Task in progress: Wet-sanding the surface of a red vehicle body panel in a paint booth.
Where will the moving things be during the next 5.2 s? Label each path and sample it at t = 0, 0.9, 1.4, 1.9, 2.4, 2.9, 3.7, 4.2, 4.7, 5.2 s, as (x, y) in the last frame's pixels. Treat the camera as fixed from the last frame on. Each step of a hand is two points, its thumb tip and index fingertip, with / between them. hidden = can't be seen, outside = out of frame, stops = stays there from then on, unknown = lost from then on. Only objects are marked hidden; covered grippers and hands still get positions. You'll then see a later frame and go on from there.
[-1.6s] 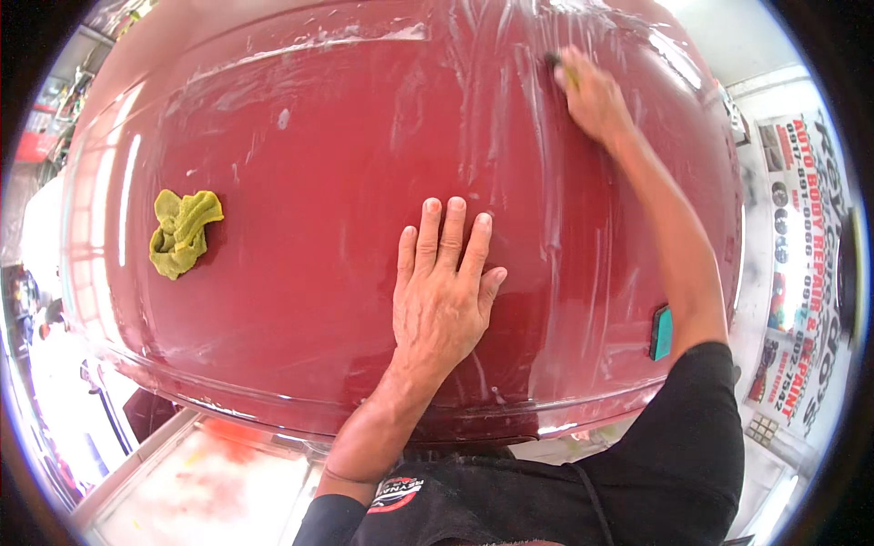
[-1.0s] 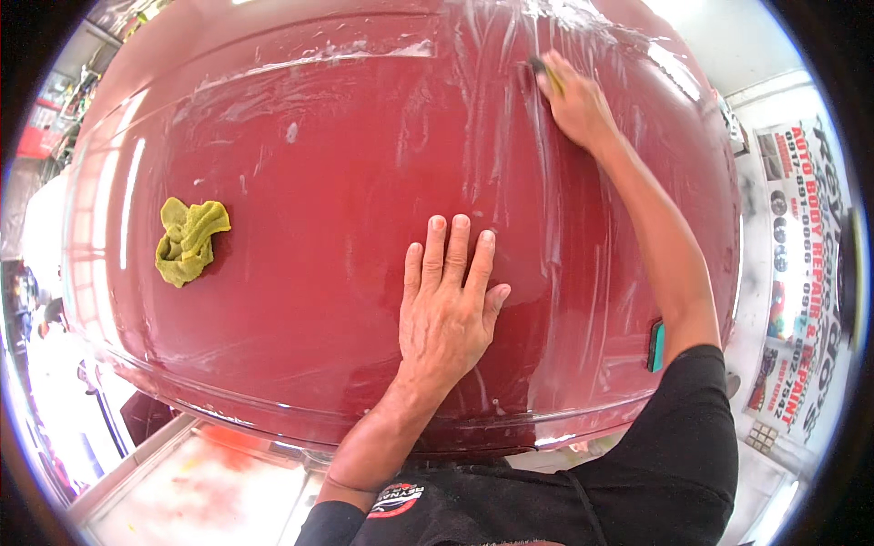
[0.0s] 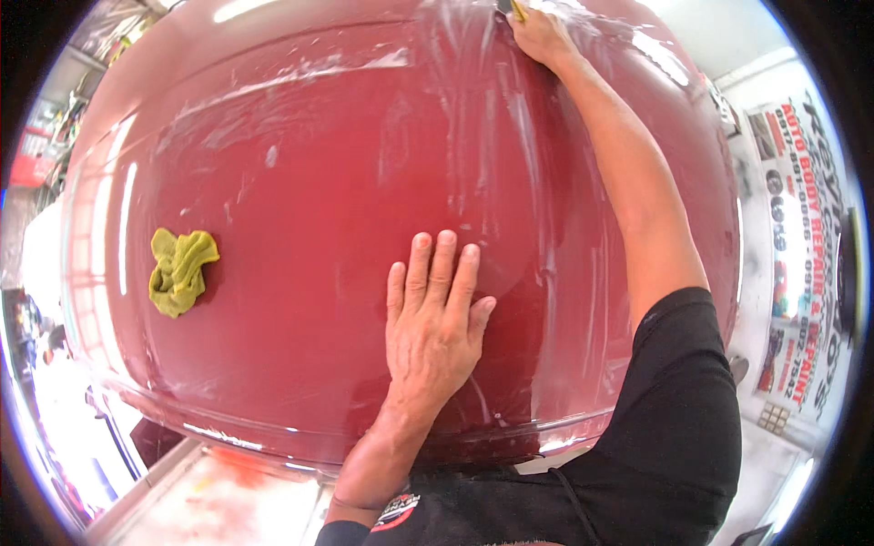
dark sanding block with yellow sandpaper: (512, 8) (570, 20) (558, 9) (608, 144) (476, 21) (425, 6) (512, 18) outside outside outside
right hand: (532, 18)/(537, 17) (553, 22)/(557, 19) (554, 14)/(559, 12) (604, 155)/(609, 120) (479, 29)/(490, 20) (427, 17)/outside (503, 24)/(510, 12) outside outside (521, 2)/outside

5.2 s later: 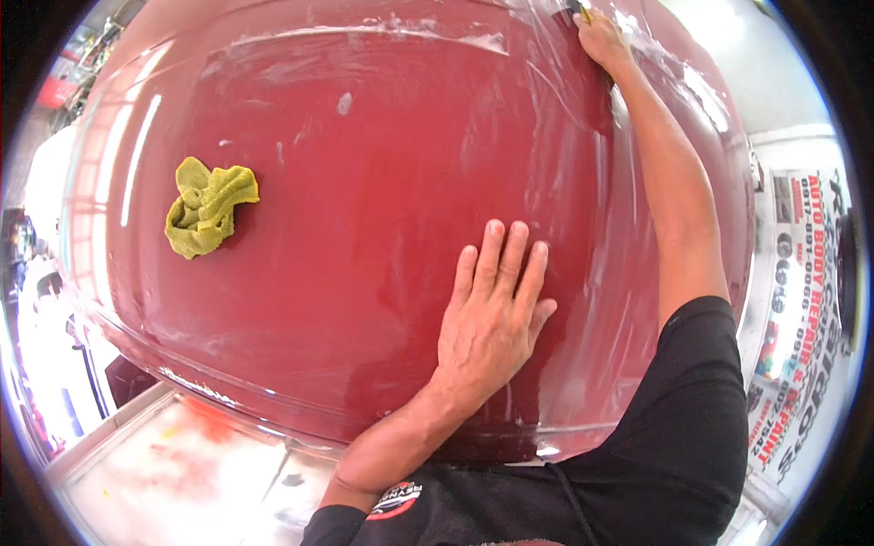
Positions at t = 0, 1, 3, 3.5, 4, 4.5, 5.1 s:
yellow-green cloth: (208, 205) (208, 205) (208, 205) (208, 205) (208, 205) (208, 205) (244, 160)
dark sanding block with yellow sandpaper: (579, 11) (565, 25) (548, 450) (509, 399) (527, 240) (511, 214) (490, 194)
left hand: (552, 305)/(540, 251) (551, 299)/(541, 246) (537, 267)/(541, 212) (409, 389)/(388, 349) (322, 366)/(291, 335) (329, 366)/(301, 334) (279, 169)/(245, 134)
right hand: (581, 18)/(589, 13) (560, 36)/(567, 23) (514, 454)/(528, 421) (498, 407)/(526, 375) (515, 256)/(534, 215) (502, 235)/(519, 227) (479, 205)/(525, 183)

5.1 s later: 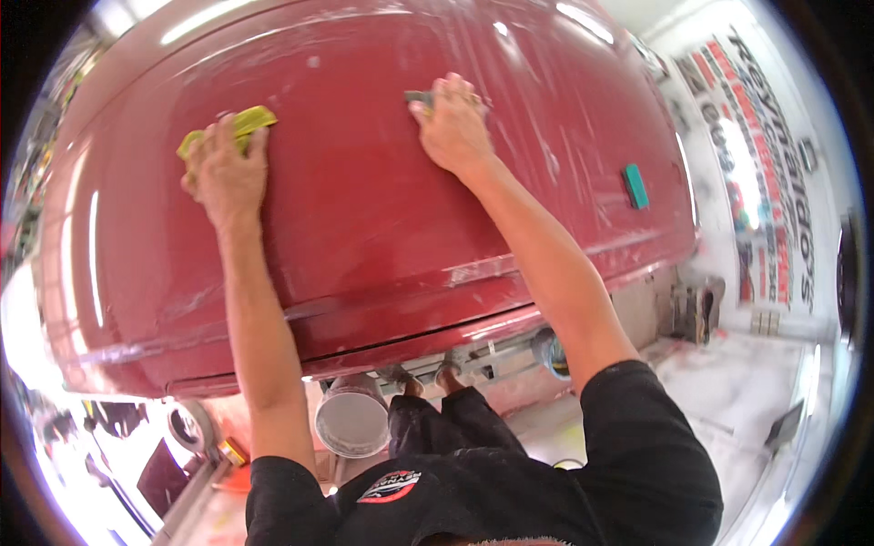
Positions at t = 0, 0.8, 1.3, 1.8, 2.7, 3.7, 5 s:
yellow-green cloth: (232, 132) (233, 136) (236, 137) (226, 143) (226, 144) (226, 145) (359, 413)
dark sanding block with yellow sandpaper: (426, 100) (431, 44) (448, 51) (461, 131) (430, 84) (446, 68) hidden
left hand: (263, 130)/(229, 114) (257, 143)/(233, 123) (257, 147)/(230, 127) (249, 149)/(225, 129) (249, 151)/(225, 131) (250, 138)/(224, 123) (365, 414)/(358, 419)
right hand: (421, 108)/(447, 85) (431, 58)/(439, 42) (444, 63)/(450, 43) (449, 147)/(468, 109) (436, 97)/(437, 72) (450, 74)/(448, 60) (496, 54)/(499, 29)

